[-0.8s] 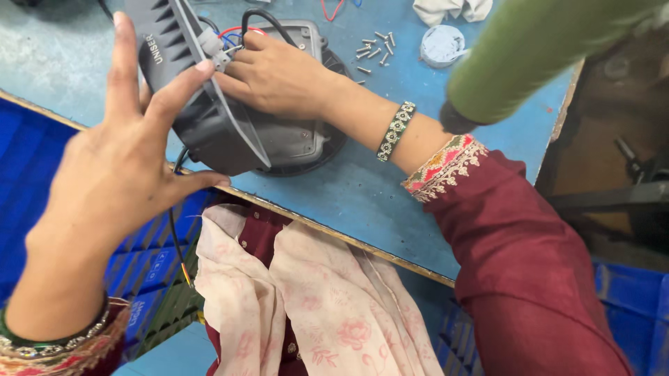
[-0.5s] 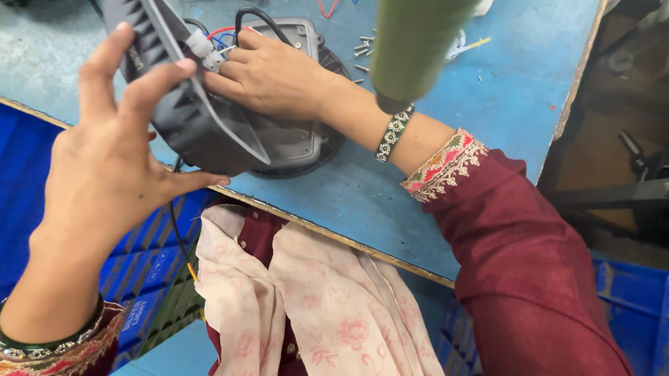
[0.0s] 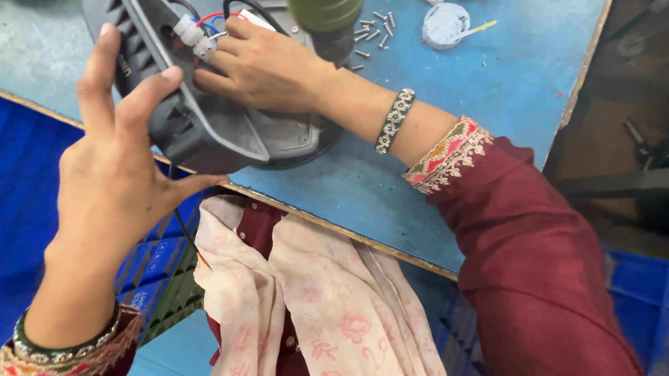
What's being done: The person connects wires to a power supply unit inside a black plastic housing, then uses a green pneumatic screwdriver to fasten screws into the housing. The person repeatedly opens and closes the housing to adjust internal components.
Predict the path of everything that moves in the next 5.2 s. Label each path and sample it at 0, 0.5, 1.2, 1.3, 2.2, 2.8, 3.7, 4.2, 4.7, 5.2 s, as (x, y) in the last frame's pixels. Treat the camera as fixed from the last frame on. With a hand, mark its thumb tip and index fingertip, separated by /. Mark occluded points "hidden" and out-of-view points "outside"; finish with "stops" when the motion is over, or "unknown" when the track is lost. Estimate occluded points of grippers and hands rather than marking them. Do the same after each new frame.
black finned housing cover: (183, 92) (181, 95) (201, 104) (204, 104) (210, 114) (229, 108) (235, 113) (241, 117) (236, 117) (232, 119)
green pneumatic screwdriver: (327, 19) (327, 19) (327, 19) (327, 19) (327, 19) outside outside outside outside outside
white power supply unit with wires: (254, 23) (243, 26) (260, 35) (262, 36) (272, 43) (292, 52) hidden hidden hidden hidden
left hand: (222, 176)/(170, 72) (210, 183)/(176, 72) (216, 88)/(213, 76) (222, 87)/(213, 86) (223, 83)/(227, 74) (232, 81)/(235, 77) (242, 90)/(252, 77) (253, 89)/(253, 80) stops
right hand: (227, 86)/(211, 74) (228, 70)/(214, 54) (253, 92)/(241, 71) (253, 95)/(244, 74) (272, 90)/(260, 80) outside (359, 14)/outside (366, 7)/outside (366, 6)/outside (345, 16)/outside

